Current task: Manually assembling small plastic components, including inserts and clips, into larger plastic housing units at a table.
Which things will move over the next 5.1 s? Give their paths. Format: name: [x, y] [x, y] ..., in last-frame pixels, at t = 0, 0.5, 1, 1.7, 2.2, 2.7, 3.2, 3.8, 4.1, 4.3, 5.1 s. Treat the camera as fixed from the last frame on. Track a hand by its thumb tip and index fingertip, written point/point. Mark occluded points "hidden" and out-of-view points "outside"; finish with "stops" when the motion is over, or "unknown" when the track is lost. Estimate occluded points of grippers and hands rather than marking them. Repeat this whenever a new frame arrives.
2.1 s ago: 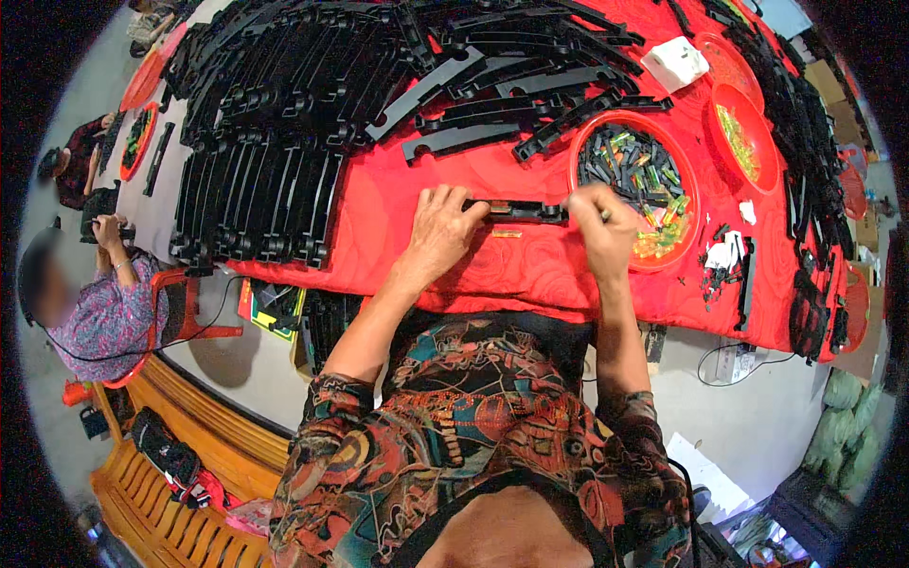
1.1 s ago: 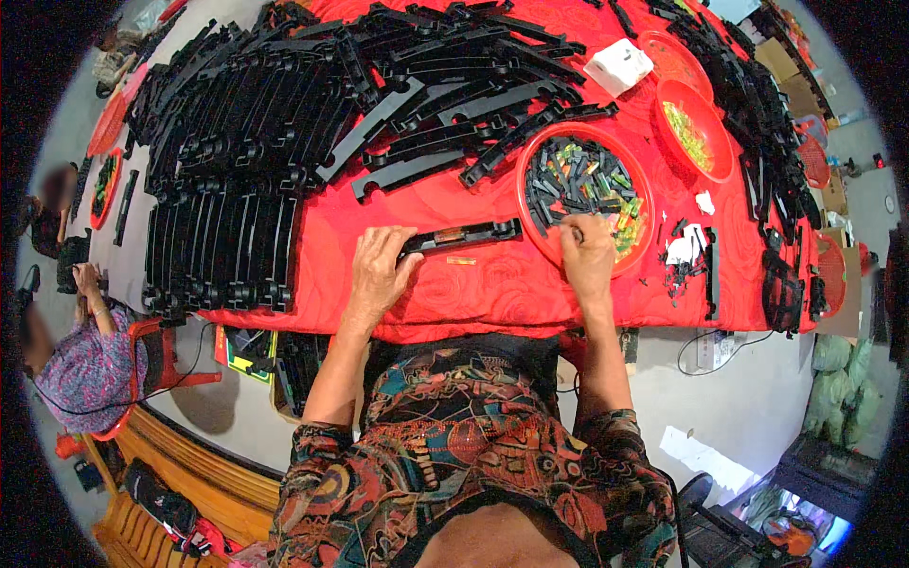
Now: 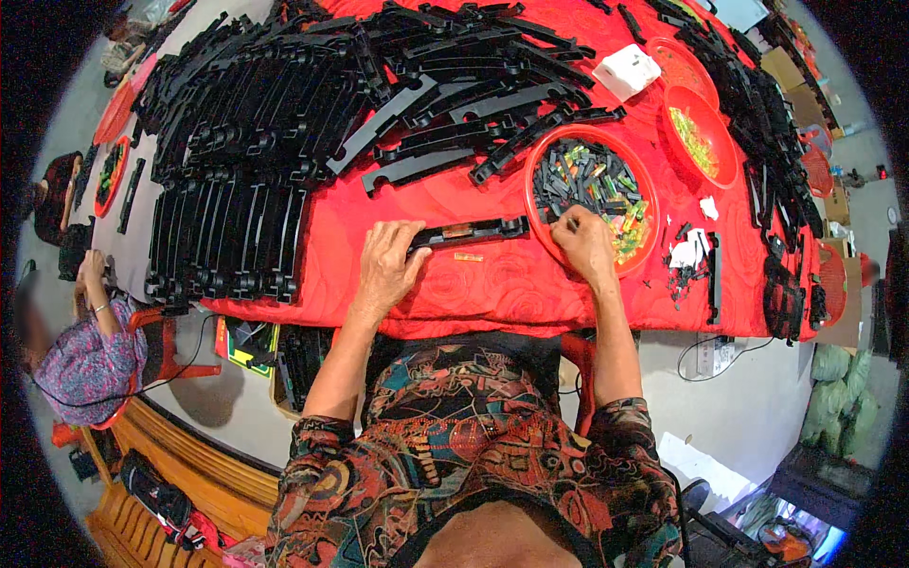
small black pad strip: [571, 224] [491, 281] [483, 288] [459, 235] [453, 235] hidden hidden hidden hidden hidden hidden
left hand: [426, 250]/[421, 224] [482, 283]/[484, 270] [469, 290]/[466, 292] [416, 250]/[404, 229] [425, 255]/[424, 232] [435, 258]/[448, 239] [429, 259]/[456, 240] [434, 256]/[456, 245] stops
right hand: [557, 226]/[566, 226] [504, 288]/[508, 284] [495, 283]/[501, 280] [480, 230]/[490, 237] [473, 227]/[492, 232] [474, 228]/[490, 235] [471, 238]/[489, 240] [471, 237]/[490, 241] [475, 231]/[489, 235] [497, 213]/[501, 222] [524, 194]/[505, 191]

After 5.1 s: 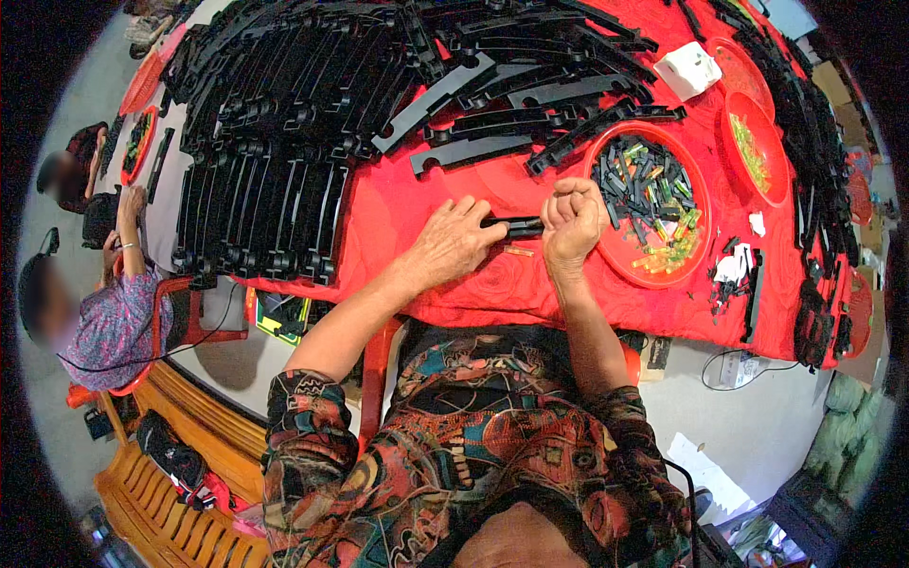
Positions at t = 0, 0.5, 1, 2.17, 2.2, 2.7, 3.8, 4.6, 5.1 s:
thin metal rod tool: hidden hidden hidden hidden hidden [568, 229] [612, 254] hidden hidden
left hand: [484, 242]/[499, 230] [489, 241]/[518, 227] [491, 244]/[521, 230] [489, 244]/[516, 228] [489, 244]/[513, 228] [494, 248]/[492, 230] [492, 230]/[491, 207] [484, 238]/[488, 226] [484, 240]/[485, 223]
right hand: [581, 190]/[562, 185] [575, 189]/[555, 185] [566, 187]/[549, 189] [560, 189]/[543, 193] [561, 189]/[544, 192] [614, 196]/[597, 192] [689, 219]/[665, 200] [592, 177]/[571, 179] [630, 186]/[608, 182]

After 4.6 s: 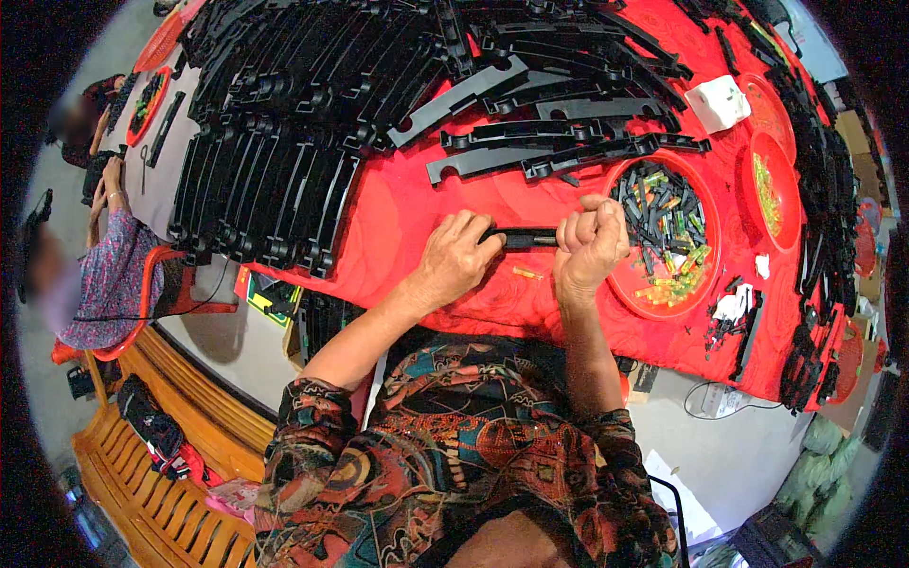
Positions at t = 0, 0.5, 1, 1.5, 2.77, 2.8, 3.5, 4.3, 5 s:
long black plastic housing: [520, 237] [521, 234] [521, 238] [518, 243] [519, 235] [517, 235] [518, 235] [457, 233] [258, 198]
left hand: [491, 248]/[497, 236] [491, 249]/[494, 233] [490, 250]/[497, 237] [485, 254]/[486, 243] [488, 243]/[492, 235] [487, 243]/[490, 235] [489, 242]/[492, 237] [440, 262]/[434, 256] [275, 208]/[262, 205]
right hand: [611, 202]/[590, 202] [649, 219]/[628, 212] [646, 225]/[626, 217] [607, 211]/[588, 207] [603, 200]/[581, 202] [603, 200]/[582, 201] [607, 198]/[595, 199] [658, 232]/[644, 229] [646, 242]/[633, 240]

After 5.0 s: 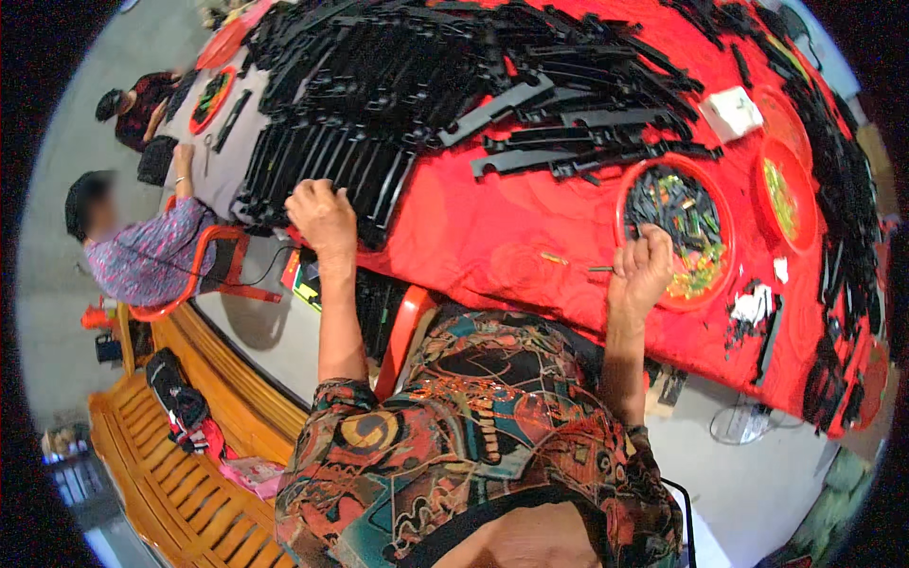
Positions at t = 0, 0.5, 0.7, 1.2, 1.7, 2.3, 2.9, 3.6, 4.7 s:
long black plastic housing: [524, 160] [524, 160] [524, 160] [524, 160] [541, 154] [512, 175] [554, 251] [549, 251] [546, 250]
small yellow-green insert strip: [554, 258] [554, 258] [558, 256] [567, 252] [586, 260] [584, 255] [588, 251] [548, 250] [549, 247]
left hand: [340, 190]/[330, 185] [534, 250]/[535, 241] [542, 259]/[545, 252] [555, 249]/[553, 239] [523, 171]/[524, 150] [487, 178]/[488, 172] [532, 241]/[527, 233] [527, 261]/[536, 247] [535, 262]/[543, 249]
right hand: [658, 231]/[647, 229] [571, 251]/[576, 246] [561, 262]/[566, 254] [577, 255]/[583, 256] [593, 261]/[598, 258] [590, 256]/[597, 257] [603, 254]/[610, 252] [561, 252]/[568, 250] [645, 240]/[628, 246]

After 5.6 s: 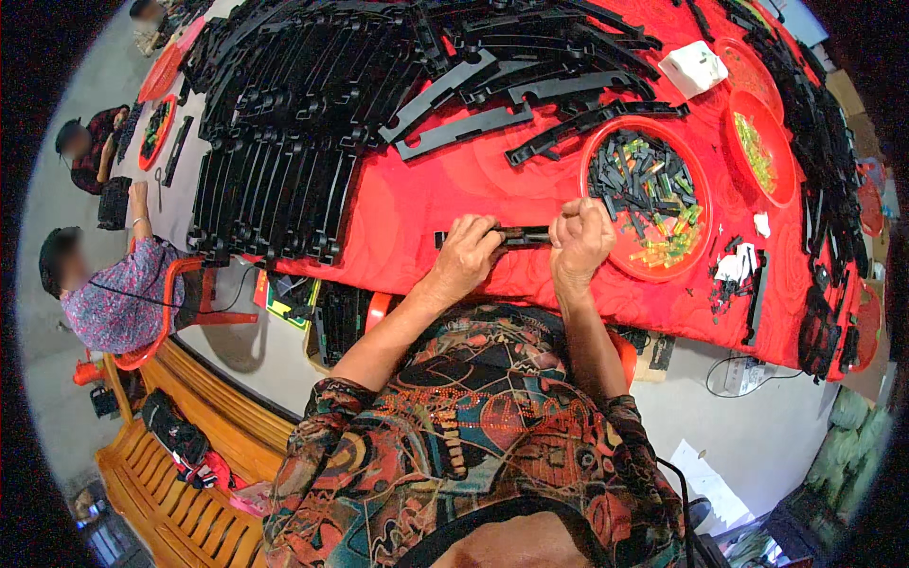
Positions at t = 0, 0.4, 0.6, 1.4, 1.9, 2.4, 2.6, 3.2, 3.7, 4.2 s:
long black plastic housing: [507, 237] [509, 238] [510, 236] [489, 229] [508, 234] [510, 240] stops
thin metal rod tool: hidden [570, 270] [558, 288] [567, 286] [594, 264] hidden hidden hidden hidden hidden
left hand: [496, 249]/[499, 237] [502, 253]/[496, 238] [509, 249]/[507, 230] [477, 220]/[506, 208] [499, 246]/[504, 220] [485, 248]/[494, 237] [486, 250]/[495, 240] [491, 255]/[490, 244] [500, 252]/[494, 236] [535, 240]/[528, 232]
right hand: [589, 199]/[571, 210] [617, 240]/[597, 248] [579, 246]/[565, 255] [613, 237]/[596, 244] [665, 243]/[645, 250] [592, 211]/[576, 223] unknown

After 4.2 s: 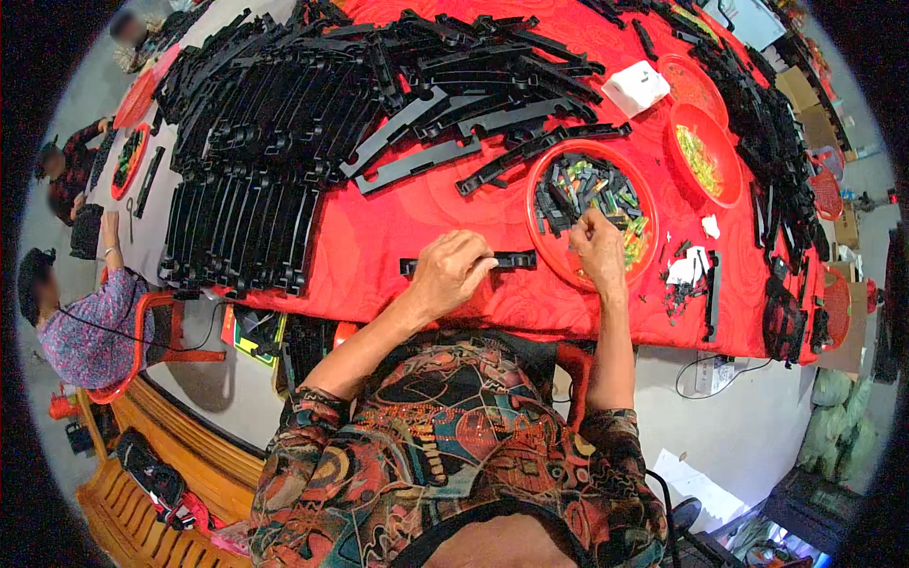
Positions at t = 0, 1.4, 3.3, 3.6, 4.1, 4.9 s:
small black pad strip: [588, 231] [539, 257] [484, 317] [525, 306] [518, 284] [539, 319]
left hand: [490, 261]/[483, 254] [523, 255]/[527, 254] [501, 290]/[501, 287] [513, 281]/[511, 280] [508, 270]/[505, 284] [480, 290]/[480, 289]
right hand: [577, 227]/[584, 230] [558, 254]/[555, 251] [647, 256]/[647, 261] [606, 239]/[612, 241] [538, 302]/[531, 282] [545, 318]/[542, 328]

